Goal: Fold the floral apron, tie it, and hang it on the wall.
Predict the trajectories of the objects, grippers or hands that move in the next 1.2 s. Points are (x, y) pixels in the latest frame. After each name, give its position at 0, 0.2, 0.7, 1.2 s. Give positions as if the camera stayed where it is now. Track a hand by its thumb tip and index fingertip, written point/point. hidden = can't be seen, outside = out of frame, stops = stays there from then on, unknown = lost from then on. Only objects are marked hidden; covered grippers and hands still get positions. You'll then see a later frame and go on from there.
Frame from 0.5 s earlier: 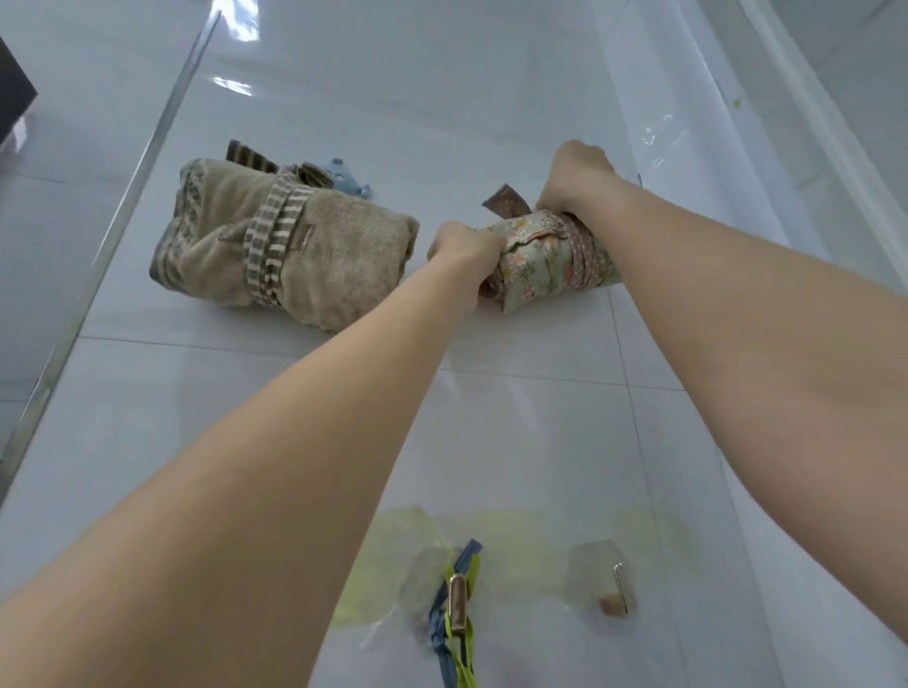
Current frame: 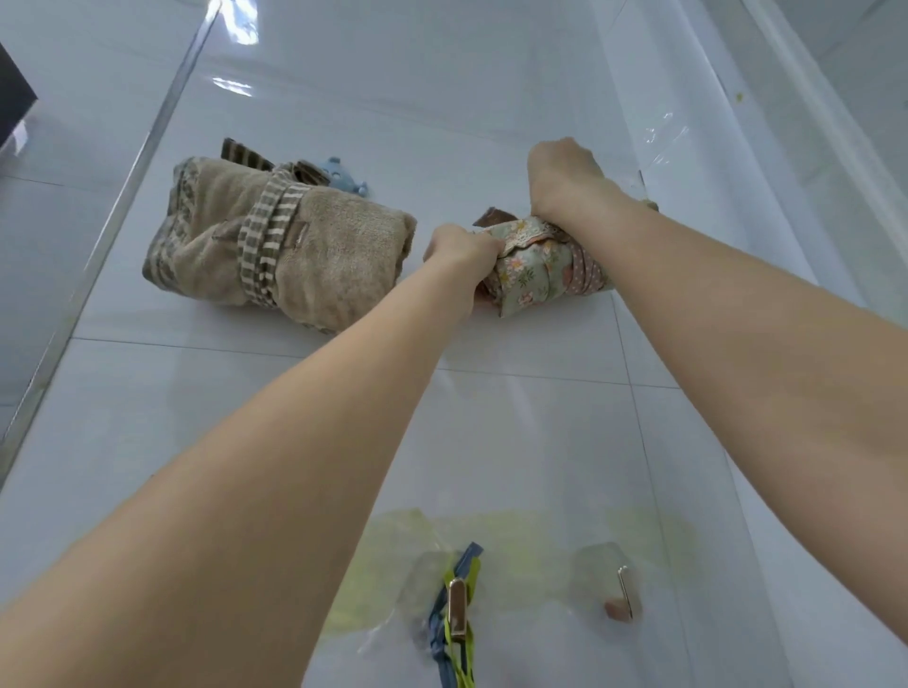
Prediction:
rolled floral apron: (550, 261) (555, 260) (544, 282) (540, 290)
right hand: (562, 189)/(556, 186) (534, 213)/(561, 190) (546, 207)/(539, 202) (563, 246)/(562, 245)

